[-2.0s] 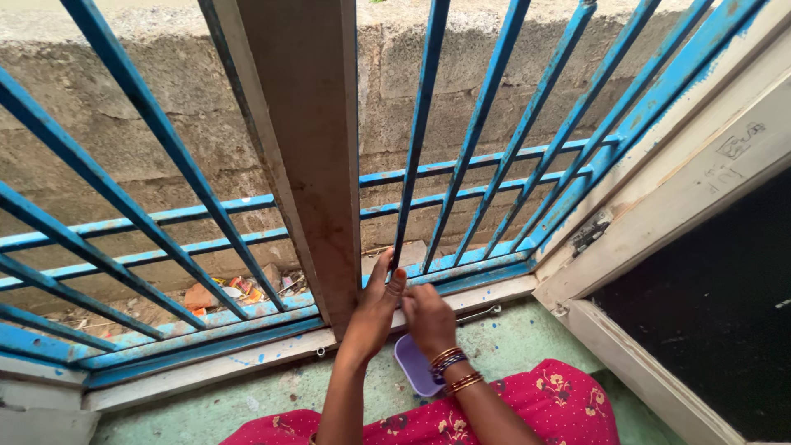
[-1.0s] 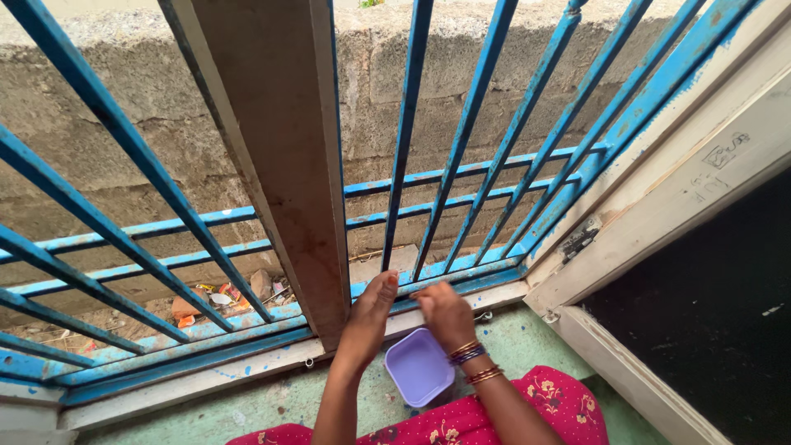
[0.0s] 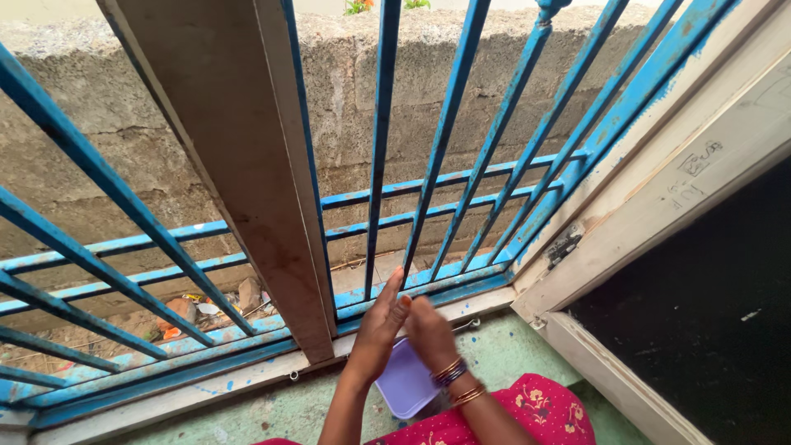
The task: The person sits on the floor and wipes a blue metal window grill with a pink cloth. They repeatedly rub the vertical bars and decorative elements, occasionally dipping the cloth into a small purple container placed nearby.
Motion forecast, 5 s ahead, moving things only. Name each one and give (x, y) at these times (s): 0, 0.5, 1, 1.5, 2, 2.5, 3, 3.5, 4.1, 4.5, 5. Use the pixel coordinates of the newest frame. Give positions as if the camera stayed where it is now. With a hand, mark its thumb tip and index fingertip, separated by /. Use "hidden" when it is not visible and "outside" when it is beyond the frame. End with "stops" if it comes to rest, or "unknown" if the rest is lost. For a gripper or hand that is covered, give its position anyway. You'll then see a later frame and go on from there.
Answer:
small pink cloth: hidden hidden hidden (496, 277) hidden hidden hidden hidden hidden hidden (410, 361)
left hand: (404, 298)/(397, 272) (405, 297)/(401, 273) (404, 296)/(402, 274) (410, 299)/(408, 278) (402, 299)/(409, 279) (382, 290)/(393, 270) (376, 286)/(377, 272) (373, 290)/(370, 272) (370, 301)/(363, 268) (393, 324)/(370, 289) (397, 335)/(374, 303)
right hand: (406, 310)/(408, 306) (469, 287)/(466, 289) (480, 281)/(477, 280) (491, 281)/(490, 277) (478, 288)/(469, 286) (368, 333)/(360, 322) (414, 303)/(412, 303) (406, 312)/(400, 309) (375, 334)/(373, 328) (403, 376)/(402, 372) (407, 368)/(409, 369)

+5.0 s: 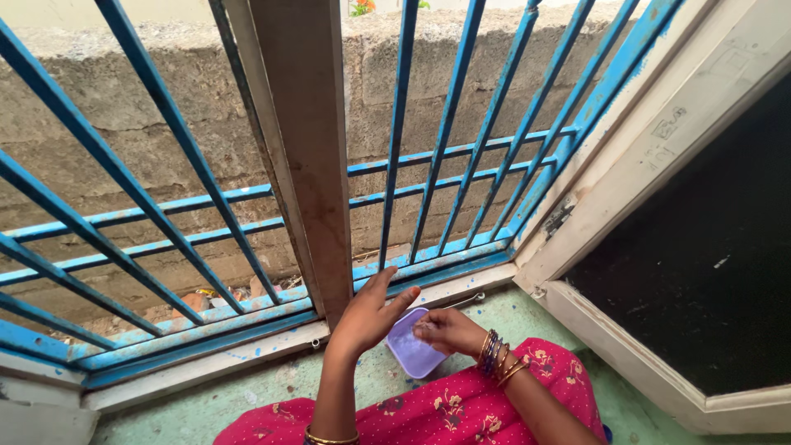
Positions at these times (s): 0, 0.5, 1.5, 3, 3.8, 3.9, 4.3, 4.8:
small pink cloth: (423, 328) (424, 323) hidden (440, 271) (436, 270) (436, 270) (434, 270) hidden
left hand: (415, 290)/(391, 268) (412, 288)/(389, 266) (413, 283)/(389, 267) (400, 249)/(392, 245) (390, 246)/(380, 239) (388, 248)/(384, 240) stops
right hand: (421, 333)/(422, 335) (422, 321)/(423, 325) (418, 315)/(426, 303) (444, 269)/(440, 271) (405, 284)/(399, 286) (379, 294)/(376, 288) (440, 269)/(435, 271) (390, 291)/(384, 287)

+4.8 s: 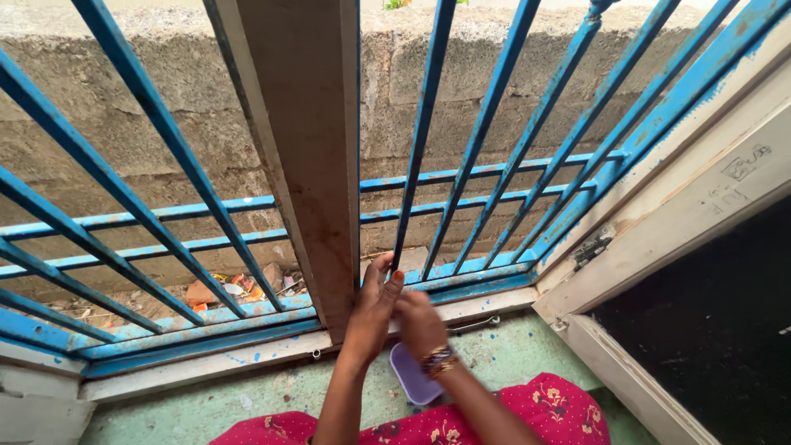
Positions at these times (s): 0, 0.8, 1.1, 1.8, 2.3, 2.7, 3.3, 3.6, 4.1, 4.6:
small pink cloth: hidden hidden hidden hidden (479, 276) (485, 277) (492, 278) (496, 278) (507, 278) (499, 285)
left hand: (396, 274)/(394, 255) (402, 278)/(393, 243) (401, 277)/(391, 244) (400, 268)/(395, 251) (417, 280)/(392, 258) (436, 302)/(409, 277) (467, 281)/(451, 257) (451, 277)/(446, 261) (445, 279)/(446, 262) (441, 287)/(442, 272)
right hand: (395, 311)/(390, 305) (446, 297)/(437, 288) (451, 292)/(444, 288) (444, 299)/(434, 285) (496, 290)/(478, 276) (424, 311)/(416, 292) (498, 296)/(494, 278) (500, 296)/(498, 275) (505, 304)/(504, 277) (506, 302)/(499, 283)

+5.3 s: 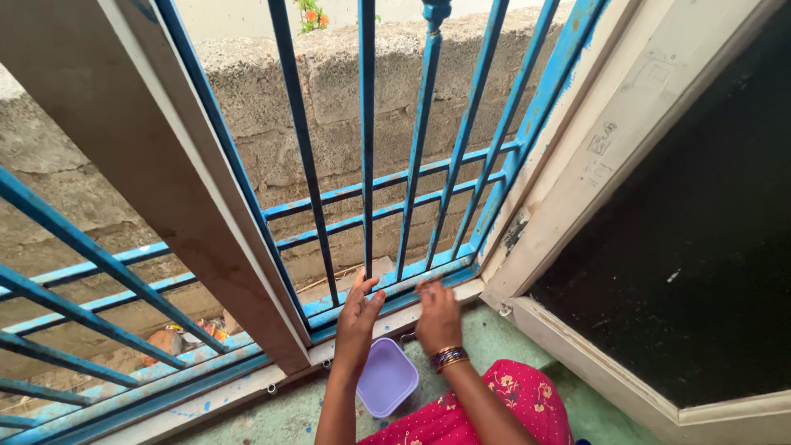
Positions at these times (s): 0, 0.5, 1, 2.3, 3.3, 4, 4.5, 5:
small pink cloth: (424, 287) (449, 276) (435, 263) (462, 132) outside (467, 54) (489, 163) (522, 112)
left hand: (379, 296)/(378, 281) (379, 296)/(374, 281) (389, 303)/(382, 289) (433, 125)/(435, 138) (425, 126)/(429, 140) (424, 123)/(432, 136) (427, 124)/(429, 136) (438, 127)/(429, 134)
right hand: (426, 308)/(420, 288) (457, 287)/(451, 275) (433, 274)/(430, 265) (454, 131)/(476, 112) outside/(476, 16) (482, 40)/(467, 62) (492, 162)/(487, 157) (520, 114)/(512, 107)

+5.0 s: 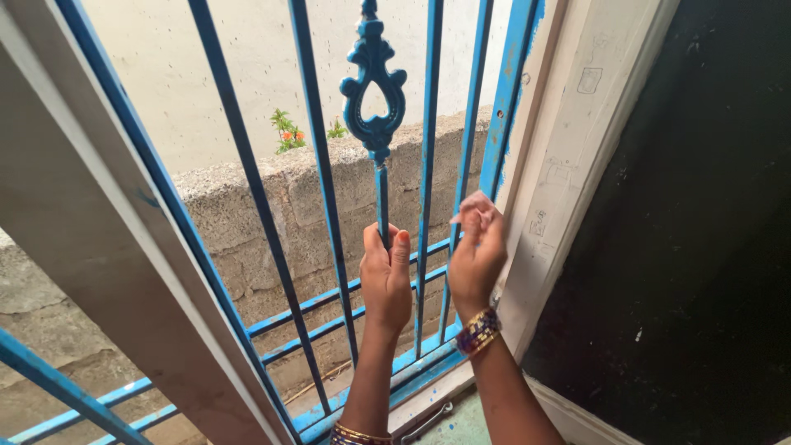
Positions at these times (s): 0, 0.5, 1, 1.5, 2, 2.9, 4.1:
right hand: (471, 211)/(464, 205) (456, 220)/(467, 205) (468, 205)/(459, 196) (455, 181)/(464, 173) (460, 184)/(461, 196) (459, 183)/(460, 190) (471, 140)/(469, 152)

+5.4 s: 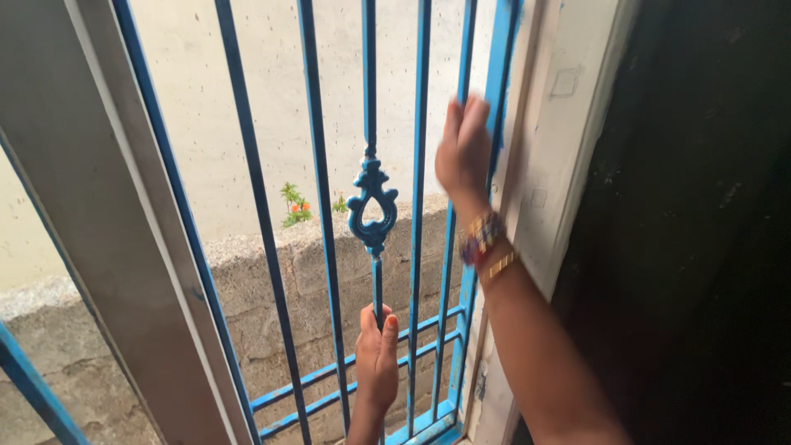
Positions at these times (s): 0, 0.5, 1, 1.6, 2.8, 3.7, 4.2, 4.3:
small pink cloth: hidden hidden hidden hidden (461, 237) (455, 187) (448, 222) (449, 221)
left hand: (389, 316)/(389, 314) (391, 280)/(392, 291) (390, 270)/(388, 279) (392, 271)/(389, 274) (392, 278)/(390, 275) (390, 279)/(391, 274) (383, 278)/(389, 270) (381, 280)/(391, 272)
right hand: (455, 100)/(456, 110) (460, 93)/(454, 121) (456, 119)/(443, 122) (453, 140)/(438, 155) (444, 237)/(461, 218) (441, 197)/(448, 190) (440, 231)/(445, 224) (441, 230)/(446, 223)

